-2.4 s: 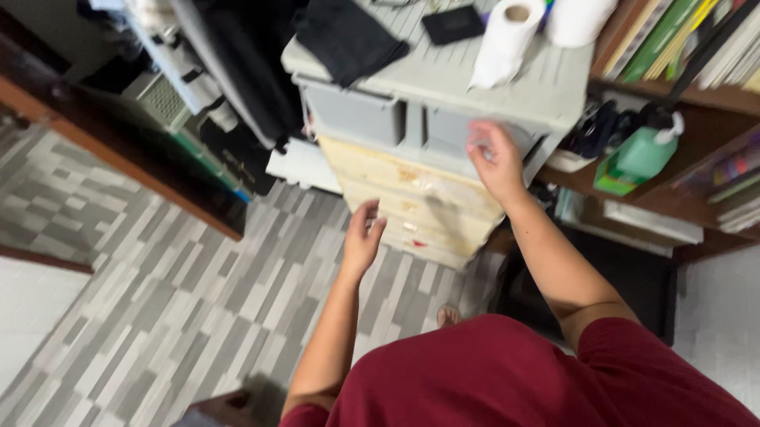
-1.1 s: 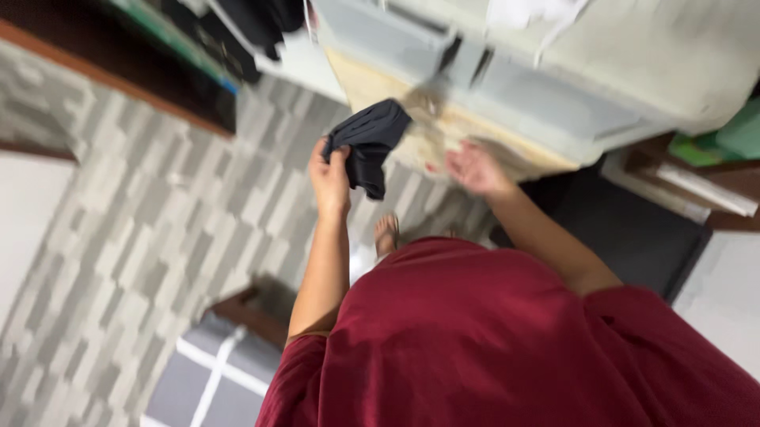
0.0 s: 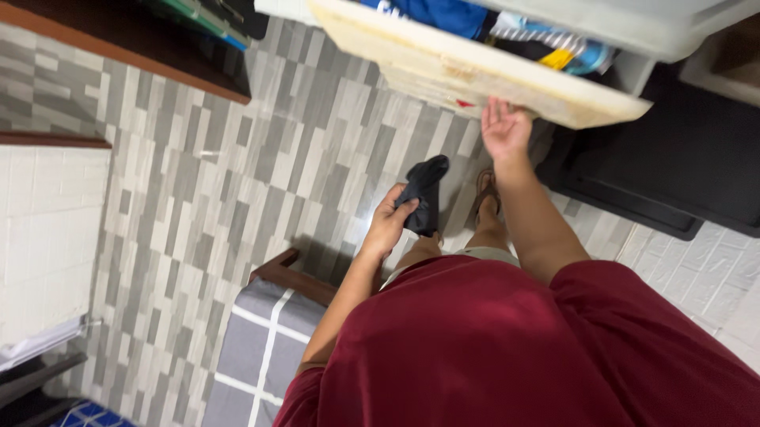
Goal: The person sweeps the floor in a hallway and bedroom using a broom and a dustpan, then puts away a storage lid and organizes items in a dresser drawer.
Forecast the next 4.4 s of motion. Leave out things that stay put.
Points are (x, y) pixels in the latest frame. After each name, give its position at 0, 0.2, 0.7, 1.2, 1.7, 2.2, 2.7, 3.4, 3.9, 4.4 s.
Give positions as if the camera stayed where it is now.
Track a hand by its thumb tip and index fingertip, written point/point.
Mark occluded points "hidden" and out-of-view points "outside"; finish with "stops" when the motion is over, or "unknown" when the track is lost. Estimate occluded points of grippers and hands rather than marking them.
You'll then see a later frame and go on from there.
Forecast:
dark gray folded garment: (423, 193) (465, 172) (575, 32) (547, 42) (584, 25) (584, 25) (584, 25) hidden hidden hidden
wide cream drawer: (475, 69) (472, 62) (472, 62) (472, 62) (474, 63) (471, 60) (468, 48) (484, 32) stops
left hand: (415, 202)/(419, 196) (452, 177)/(456, 171) (481, 40)/(462, 6) (524, 41)/(502, 43) (522, 90)/(518, 40) (507, 74)/(491, 33) (471, 71)/(452, 42) (513, 45)/(507, 10) (565, 21)/outside (570, 16)/outside
right hand: (507, 113)/(514, 96) (497, 129)/(495, 112) (627, 58)/(685, 26) (559, 56)/(563, 34) (554, 110)/(559, 76) (549, 112)/(559, 78) (552, 80)/(539, 82) outside outside (666, 13)/outside

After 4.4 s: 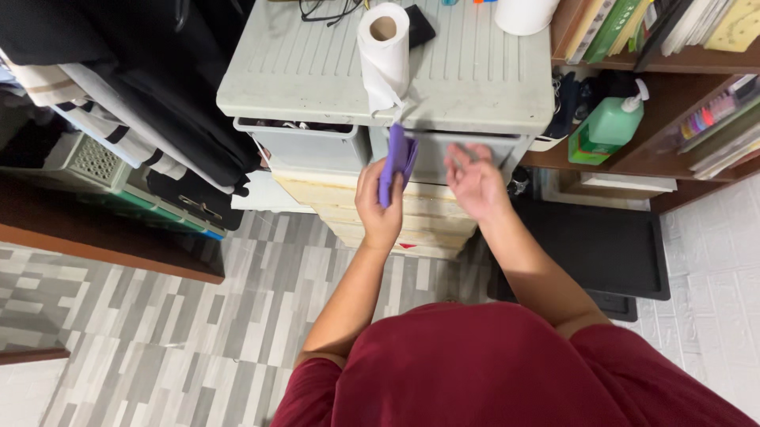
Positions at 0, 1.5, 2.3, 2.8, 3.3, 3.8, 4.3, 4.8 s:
toilet paper roll: (385, 53) (385, 53) (429, 46) (355, 46) (360, 42) (361, 44) (361, 44) (382, 14)
left hand: (399, 178)/(392, 163) (380, 130)/(365, 104) (437, 59)/(404, 26) (368, 61)/(327, 36) (368, 58)/(336, 28) (367, 59)/(336, 29) (369, 60)/(336, 29) (388, 35)/outside
right hand: (468, 169)/(472, 150) (417, 109)/(420, 84) (464, 38)/(466, 28) (432, 6)/outside outside outside outside outside

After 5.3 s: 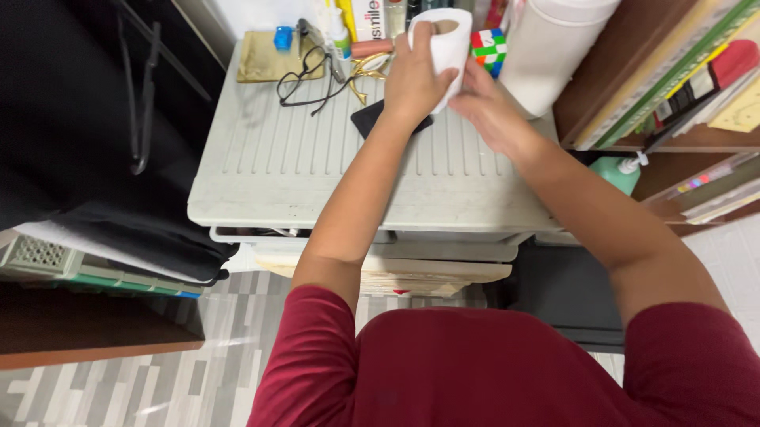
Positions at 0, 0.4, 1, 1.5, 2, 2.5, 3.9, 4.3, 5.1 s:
toilet paper roll: (444, 50) (452, 56) stops
black wallet: (380, 119) (380, 119) (379, 138) (438, 118) (438, 118) (438, 118) (321, 102) (331, 119) (331, 119)
black-framed eyeglasses: (304, 78) (304, 78) (304, 78) (304, 86) (289, 108) (269, 99) (269, 91) (269, 91) hidden
small gray plastic drawer: (267, 238) (267, 238) (267, 238) (267, 238) (267, 238) (267, 238) (267, 238) (267, 238) (300, 250)
left hand: (452, 76)/(428, 28) (447, 87)/(422, 16) (328, 146)/(321, 131) (321, 159)/(313, 148) (296, 155)/(285, 143) (301, 140)/(282, 110) (278, 121)/(258, 94) (339, 257)/(328, 240) outside
right hand: (455, 103)/(456, 61) (451, 110)/(476, 50) (390, 164)/(371, 115) (340, 100)/(308, 67) (296, 103)/(286, 95) (268, 110)/(265, 75) (329, 152)/(308, 111) (433, 307)/(403, 294) (330, 222)/(314, 217)

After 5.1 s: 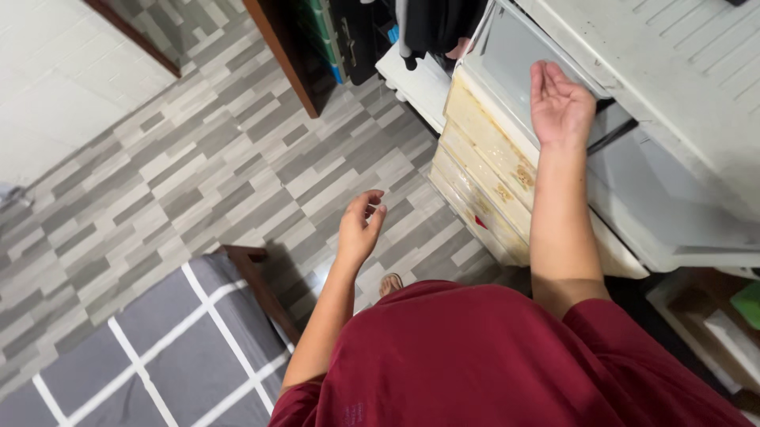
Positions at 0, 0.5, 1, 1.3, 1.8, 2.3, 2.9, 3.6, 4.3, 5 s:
small gray plastic drawer: (528, 74) (519, 70) (503, 92) (505, 86) (492, 79) (512, 95) (512, 95) (503, 80) (541, 67) (531, 64)
white strap: hidden hidden (474, 28) (482, 15) (554, 87) (523, 87) (530, 73) (535, 49) hidden hidden
left hand: (383, 208)/(380, 194) (430, 170)/(432, 150) (449, 23)/(473, 19) (480, 23)/(463, 7) (630, 3)/outside (525, 65)/(515, 74) (508, 99)/(525, 83) (519, 104)/(540, 83) (564, 77)/(574, 24) (487, 140)/(465, 110)
right hand: (561, 82)/(550, 67) (588, 76)/(559, 67) (540, 115)/(508, 108) (538, 115)/(507, 108) (526, 116)/(506, 111) (554, 82)/(548, 89) (535, 102)/(540, 81) (522, 121)/(546, 83) (580, 78)/(620, 31) (514, 194)/(515, 191)

